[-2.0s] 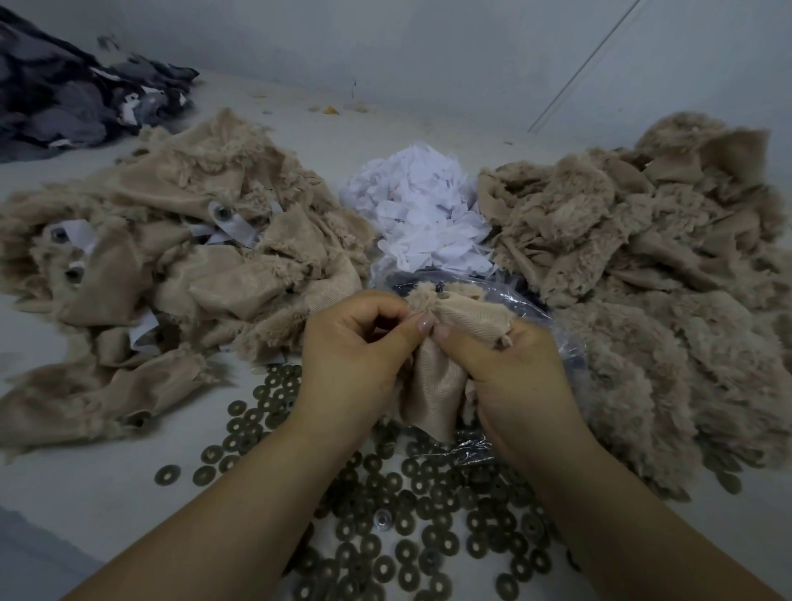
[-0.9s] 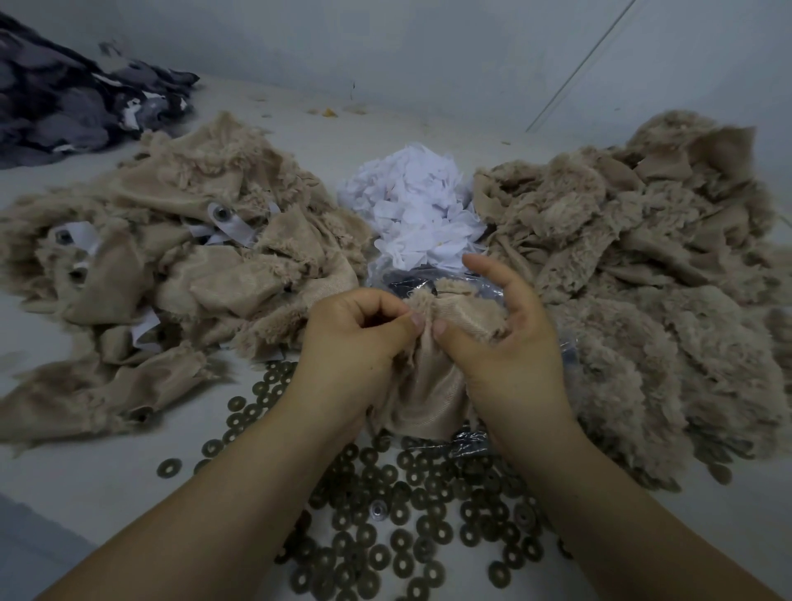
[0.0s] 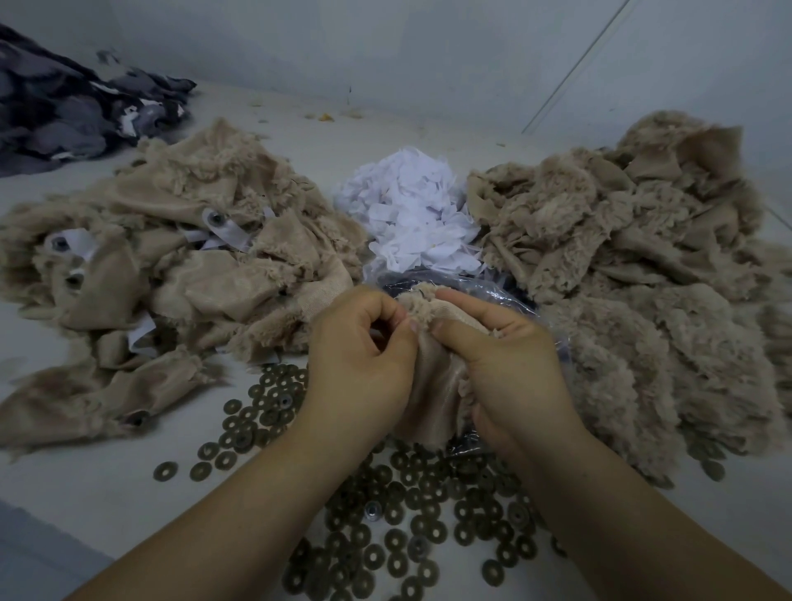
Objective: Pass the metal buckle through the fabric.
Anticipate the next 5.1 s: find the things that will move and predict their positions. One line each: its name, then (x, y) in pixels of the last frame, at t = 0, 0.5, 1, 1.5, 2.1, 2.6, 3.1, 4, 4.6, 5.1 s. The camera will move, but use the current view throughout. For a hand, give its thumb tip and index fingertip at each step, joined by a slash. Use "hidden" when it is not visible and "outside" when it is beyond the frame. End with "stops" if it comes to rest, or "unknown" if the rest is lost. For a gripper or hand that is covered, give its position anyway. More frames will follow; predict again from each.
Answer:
tan plush fabric piece: (433, 372) (431, 371) (426, 369) (420, 376) (424, 367) (429, 372) (428, 370) (416, 364) (417, 368) (414, 372)
left hand: (412, 314)/(411, 333) (402, 314)/(404, 332) (405, 313)/(406, 333) (403, 309)/(409, 327) (396, 297)/(406, 312) (416, 311)/(414, 327) (407, 305)/(410, 329) (399, 304)/(393, 324) (408, 314)/(401, 331) (413, 317)/(404, 333)
right hand: (427, 326)/(429, 292) (425, 322)/(428, 295) (428, 320)/(429, 289) (413, 318)/(408, 296) (411, 316)/(386, 321) (412, 320)/(372, 329) (418, 321)/(376, 325) (420, 332)/(401, 310) (422, 342)/(413, 305) (434, 344)/(414, 301)

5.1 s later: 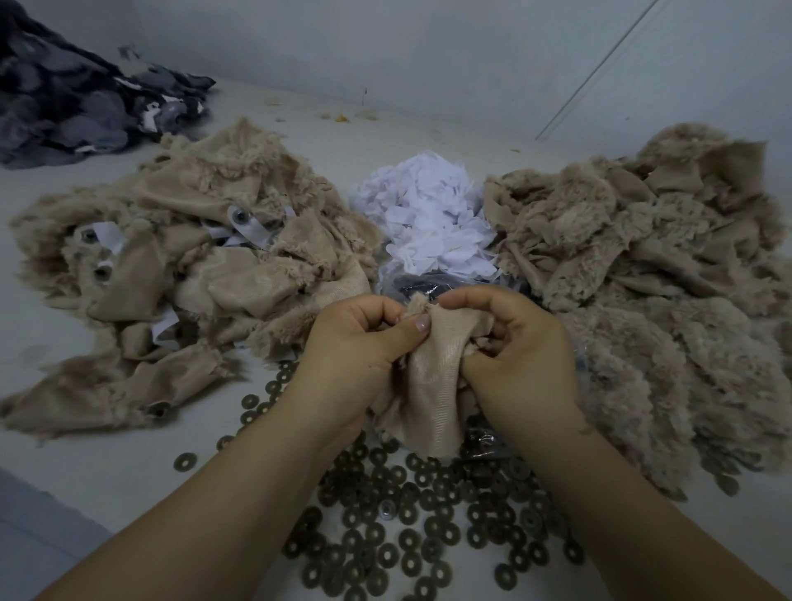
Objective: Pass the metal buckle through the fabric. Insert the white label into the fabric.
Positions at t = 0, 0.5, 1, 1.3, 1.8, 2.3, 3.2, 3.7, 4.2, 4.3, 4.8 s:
tan plush fabric piece: (433, 374) (436, 382) (439, 386) (430, 393) (426, 379) (419, 354) (417, 355) (412, 359) (404, 345) stops
white label strip: hidden hidden hidden hidden hidden (421, 271) (415, 263) (393, 241) (409, 265) (406, 266) (419, 273)
left hand: (434, 320)/(425, 335) (442, 322)/(423, 340) (425, 329)/(417, 349) (427, 338)/(410, 339) (399, 264)/(404, 261) (418, 269)/(428, 272) (414, 238)/(420, 246) (378, 220)/(391, 234) (392, 205)/(410, 221) (383, 207)/(402, 222) (418, 271)/(393, 281)
right hand: (452, 348)/(437, 304) (431, 318)/(434, 308) (437, 333)/(446, 297) (438, 340)/(421, 315) (445, 328)/(433, 298) (414, 310)/(393, 280) (407, 303)/(420, 314) (406, 291)/(403, 255) (409, 296)/(403, 284) (411, 295)/(407, 291) (407, 286)/(401, 287)

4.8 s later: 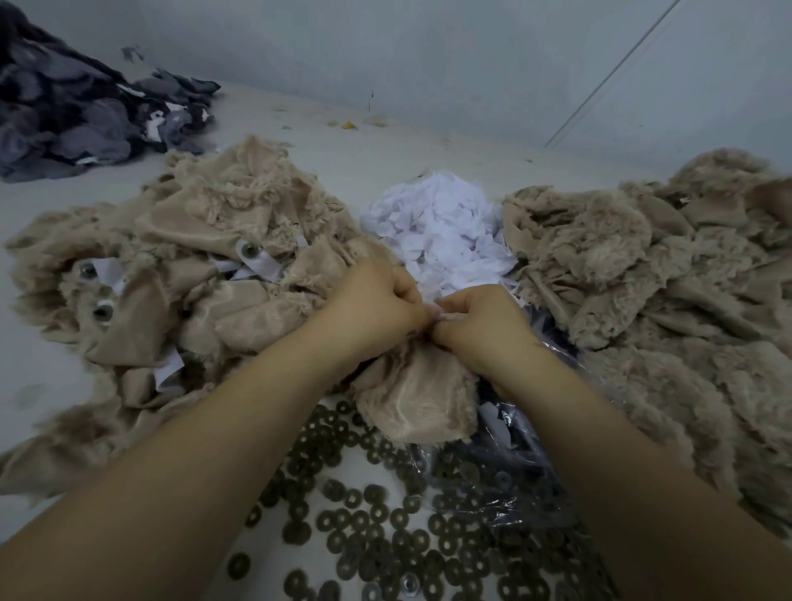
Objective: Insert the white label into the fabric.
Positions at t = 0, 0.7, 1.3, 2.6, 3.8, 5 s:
tan plush fabric piece: (418, 388) (423, 399) (418, 404) (420, 410) (432, 442) (433, 451)
white label strip: (439, 311) (423, 305) (416, 298) (448, 315) (438, 351) (415, 346)
left hand: (439, 310)/(414, 323) (402, 307)/(419, 311) (405, 286)/(426, 294) (416, 283)/(421, 298) (435, 371)/(438, 327) (437, 351)/(422, 373)
right hand: (426, 322)/(419, 323) (430, 329)/(414, 274) (430, 344)/(423, 272) (429, 350)/(426, 316) (433, 378)/(444, 357) (435, 390)/(433, 364)

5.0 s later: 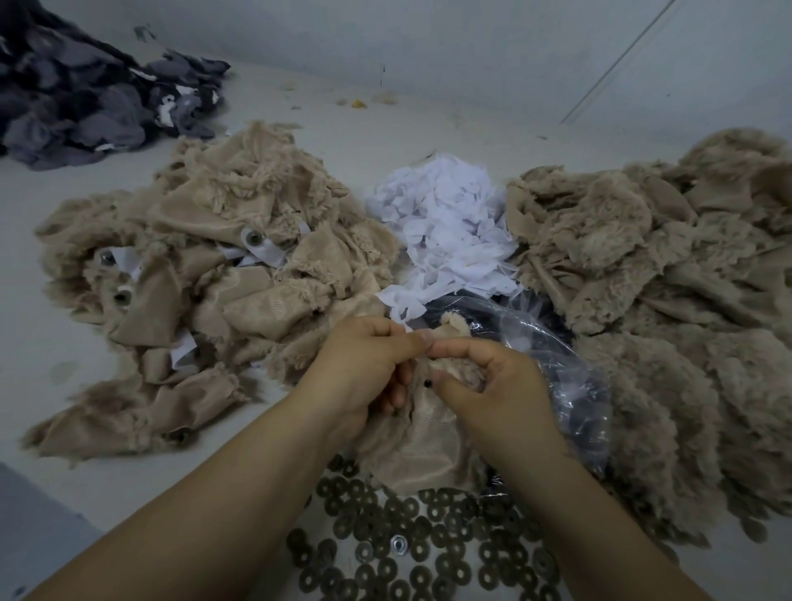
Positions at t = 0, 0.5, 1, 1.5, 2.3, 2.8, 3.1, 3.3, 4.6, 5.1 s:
tan plush fabric piece: (423, 427) (421, 435) (425, 432) (429, 454) (421, 430) (427, 433) (433, 430) stops
white label strip: (410, 330) (435, 337) (455, 351) (495, 376) (454, 354) (462, 354) (470, 352) (469, 353) (467, 357) (461, 361)
left hand: (430, 335)/(415, 356) (429, 371)/(400, 382) (441, 324)/(443, 345) (473, 370)/(469, 384) (432, 323)/(438, 329) (439, 335)/(449, 298) (445, 356)/(429, 387) (441, 362)/(426, 372) (447, 374)/(437, 381) (438, 373)/(427, 383)
right hand: (428, 372)/(425, 348) (426, 381)/(423, 299) (427, 379)/(441, 338) (440, 364)/(432, 360) (424, 377)/(420, 372) (437, 370)/(422, 361) (436, 365)/(433, 341) (439, 364)/(438, 339) (443, 368)/(445, 342) (436, 369)/(437, 343)

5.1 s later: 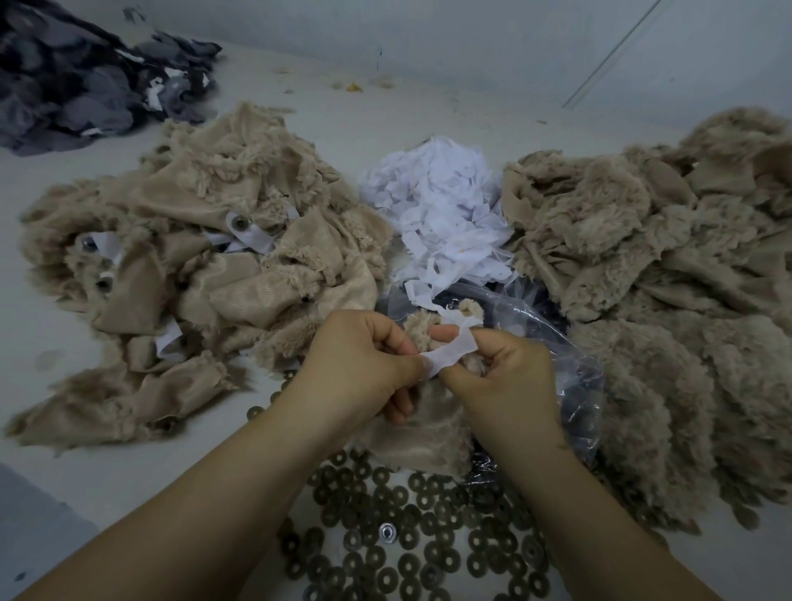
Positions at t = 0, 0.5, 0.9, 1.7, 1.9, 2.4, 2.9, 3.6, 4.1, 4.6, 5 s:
tan plush fabric piece: (428, 415) (428, 418) (427, 416) (432, 414) (437, 413) (404, 421) (408, 416) (419, 402) (421, 398) stops
white label strip: (452, 348) (450, 346) (457, 338) (462, 336) (462, 335) (447, 333) (451, 342) (469, 331) stops
left hand: (429, 360)/(417, 370) (428, 354)/(416, 366) (424, 354)/(425, 364) (421, 344)/(426, 353) (422, 343)/(431, 357) (441, 325)/(466, 285) (430, 307)/(452, 302) (342, 393)/(353, 401) (378, 466)/(354, 452) (386, 465)/(388, 463) (376, 466)/(374, 461)
right hand: (427, 357)/(428, 330) (434, 356)/(424, 333) (434, 346)/(433, 335) (437, 347)/(439, 326) (437, 345)/(440, 323) (424, 347)/(419, 359) (422, 353)/(421, 351) (445, 338)/(442, 326) (447, 337)/(446, 323) stops

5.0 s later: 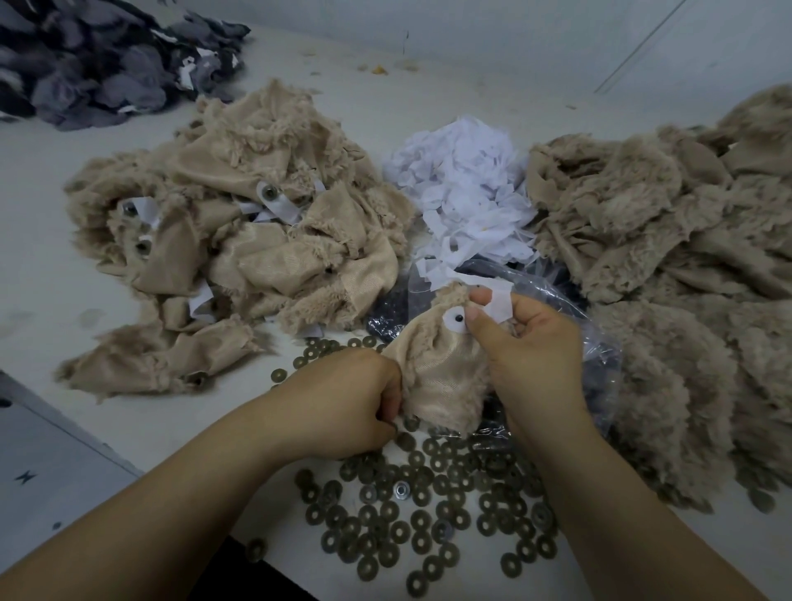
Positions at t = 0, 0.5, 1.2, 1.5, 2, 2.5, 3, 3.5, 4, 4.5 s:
tan plush fabric piece: (442, 366) (443, 376) (448, 384) (452, 388) (447, 381) (445, 377) (456, 379) (454, 366) (457, 365) (450, 346)
white label strip: (493, 301) (485, 299) (480, 302) (484, 303) (488, 295) (473, 316) (475, 344) (462, 324) (458, 329) (450, 322)
metal ring washer: hidden hidden hidden hidden hidden (441, 348) (436, 373) hidden hidden hidden
left hand: (392, 429)/(391, 423) (425, 347)/(421, 337) (452, 326)/(447, 340) (454, 328)/(439, 347) (458, 316)/(453, 317) (424, 300)/(434, 317) (443, 321)/(440, 330) (463, 323)/(446, 289) (447, 299)/(451, 291) (430, 303)/(420, 296)
right hand: (465, 307)/(466, 293) (457, 307)/(460, 293) (452, 316)/(451, 299) (457, 316)/(456, 296) (455, 306)/(458, 277) (486, 279)/(483, 310) (469, 299)/(439, 302) (493, 281)/(454, 283) (478, 282)/(436, 282) (475, 280)/(432, 281)

